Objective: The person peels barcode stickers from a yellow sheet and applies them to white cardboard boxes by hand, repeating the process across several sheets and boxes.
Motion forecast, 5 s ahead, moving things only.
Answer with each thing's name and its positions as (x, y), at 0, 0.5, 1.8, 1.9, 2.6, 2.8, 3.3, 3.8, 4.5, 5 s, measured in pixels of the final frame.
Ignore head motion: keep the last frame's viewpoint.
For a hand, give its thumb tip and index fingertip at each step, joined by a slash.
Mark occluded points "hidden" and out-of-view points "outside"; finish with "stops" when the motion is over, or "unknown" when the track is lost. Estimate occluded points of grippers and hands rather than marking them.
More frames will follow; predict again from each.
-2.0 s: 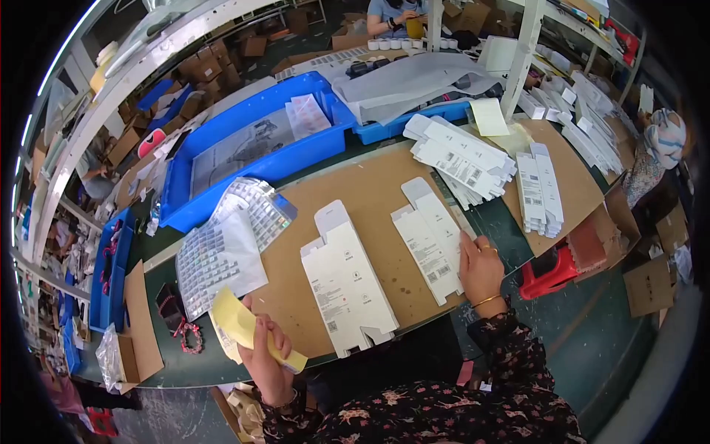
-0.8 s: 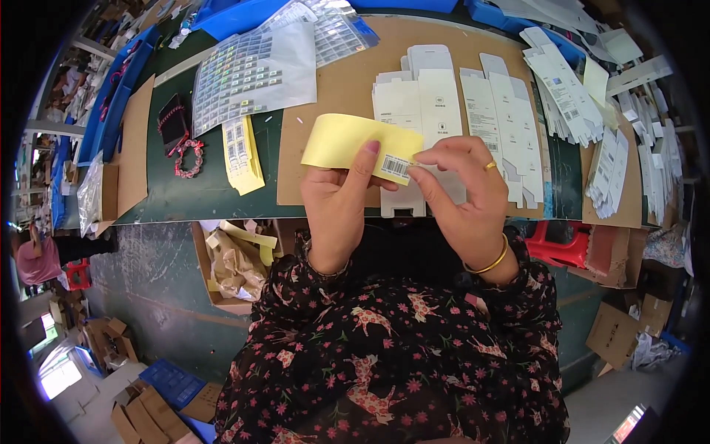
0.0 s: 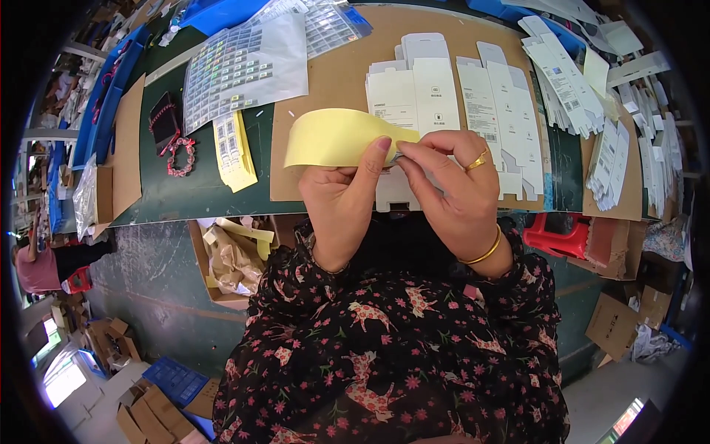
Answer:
yellow backing strip, nearly empty: (346, 135) (354, 133) (233, 266) stops
small white barcode sticker: (397, 159) hidden (447, 137) (449, 139) (431, 159) (421, 165) (411, 180) (408, 165) (409, 172) (409, 172)
left hand: (384, 144)/(384, 133) (389, 149)/(387, 132) (185, 266)/(193, 266) (184, 243)/(187, 249) (414, 173)/(414, 166) (404, 172)/(403, 169) (401, 184)/(398, 179) (388, 182)/(380, 144) (392, 181)/(387, 147) (394, 179)/(387, 148)
right hand: (410, 163)/(410, 145) (413, 166)/(413, 154) (467, 143)/(461, 130) (463, 140)/(454, 126) (453, 159)/(441, 151) (454, 159)/(451, 144) (429, 173)/(428, 162) (420, 161)/(424, 156) (423, 168)/(424, 164) unknown

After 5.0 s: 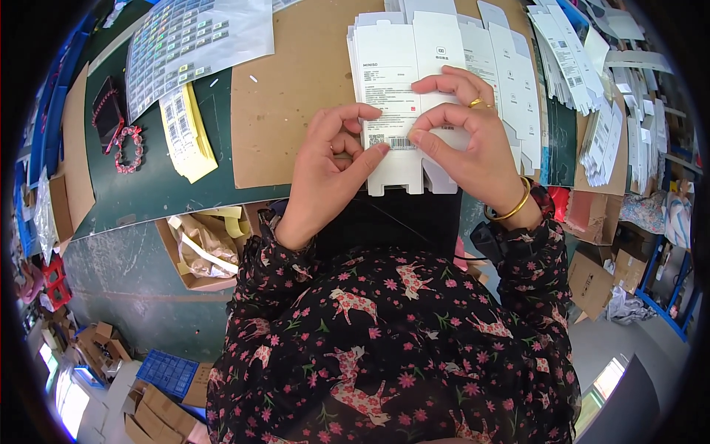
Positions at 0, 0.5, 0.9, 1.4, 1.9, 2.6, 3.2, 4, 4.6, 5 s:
small white barcode sticker: (401, 143) (400, 143) (400, 144) (400, 143) (396, 139) (408, 147) (513, 124) (506, 135) stops
flat white cardboard box: (415, 99) (415, 99) (415, 99) (415, 99) (415, 99) (430, 80) (531, 85) (511, 88) stops
yellow sheet full of barcode stickers: (183, 131) (183, 131) (183, 131) (183, 131) (183, 131) (183, 131) (183, 131) (183, 131) (183, 122) (173, 114)
left hand: (383, 152)/(375, 115) (383, 151)/(374, 116) (383, 151)/(374, 118) (383, 148)/(374, 118) (380, 145)/(370, 116) (363, 133)/(351, 91) (367, 133)/(347, 86) (338, 133)/(313, 89) (204, 118)/(166, 114) (186, 121)/(172, 125)

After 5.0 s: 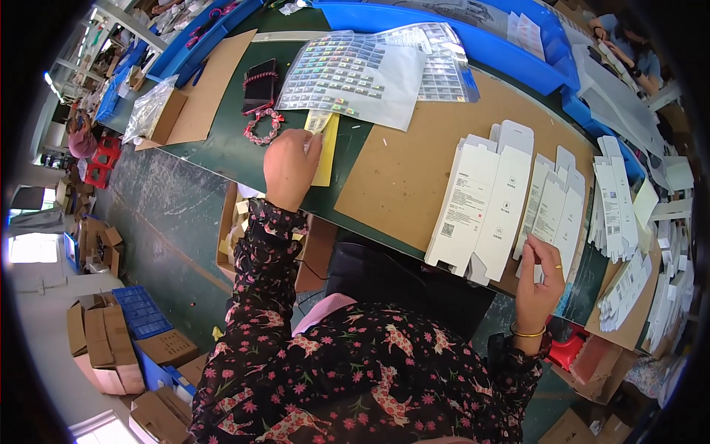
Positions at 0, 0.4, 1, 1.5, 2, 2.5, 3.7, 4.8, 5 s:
yellow sheet full of barcode stickers: (316, 128) (316, 127) (315, 142) (328, 140) stops
left hand: (320, 139)/(307, 134) (307, 134)/(305, 134) (316, 151)/(300, 137) (322, 141)/(307, 133) (330, 148)/(314, 130) (330, 156)/(315, 132) (321, 141)/(318, 126) (319, 127)/(320, 120) (321, 128)/(322, 124)
right hand: (529, 249)/(530, 236) (524, 253)/(526, 241) (490, 258)/(487, 243) (362, 173)/(362, 161) (345, 146)/(355, 142) (339, 142)/(346, 136) (339, 137)/(345, 137) (340, 145)/(348, 134) (343, 131)/(344, 140)

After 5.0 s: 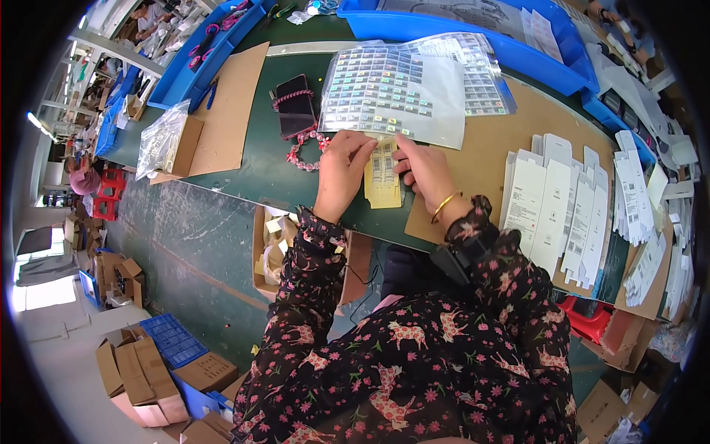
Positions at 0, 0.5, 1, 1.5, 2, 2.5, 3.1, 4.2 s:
yellow sheet full of barcode stickers: (383, 164) (385, 148) (390, 161) (446, 217) (505, 237) (503, 258) (493, 256) (476, 254)
small white barcode sticker: hidden hidden hidden (454, 257) (535, 196) (534, 241) (542, 245) (521, 251)
left hand: (373, 149)/(372, 143) (394, 196)/(369, 132) (390, 182)/(362, 129) (394, 192)/(373, 161) (482, 239)/(489, 189) (477, 250)/(499, 222) (486, 251)/(486, 238) (506, 255)/(498, 244)
right hand: (394, 149)/(395, 157) (391, 154)/(394, 167) (403, 177)/(407, 190) (462, 261)/(465, 262) (537, 272)/(530, 265) (545, 256)/(547, 240) (546, 257)/(554, 247) (527, 254)/(533, 246)

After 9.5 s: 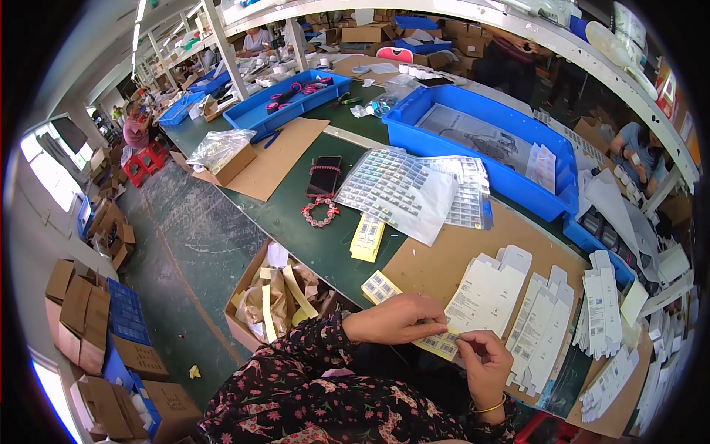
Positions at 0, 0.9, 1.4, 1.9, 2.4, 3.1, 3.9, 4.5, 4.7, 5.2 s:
yellow sheet full of barcode stickers: (417, 322) (419, 323) (419, 322) (421, 330) (425, 337) (426, 337) (423, 336) (427, 339) (432, 308) hidden
small white barcode sticker: (451, 337) (452, 338) (454, 338) (460, 338) (464, 340) (465, 340) (460, 339) (460, 341) (469, 334) (472, 342)
left hand: (442, 331)/(438, 326) (442, 333)/(439, 329) (444, 334)/(441, 328) (448, 334)/(447, 330) (454, 334)/(461, 326) (452, 345)/(466, 334) (449, 345)/(457, 332) (434, 336)/(442, 329) (428, 312)/(436, 307) (420, 329)/(436, 317)
right hand: (459, 344)/(463, 338) (461, 343)/(466, 340) (463, 342)/(467, 340) (468, 342)/(472, 339) (469, 345)/(473, 342) (468, 344)/(473, 341) (465, 344)/(470, 342) (463, 345)/(469, 341) (472, 339)/(475, 336) (475, 349)/(476, 347)

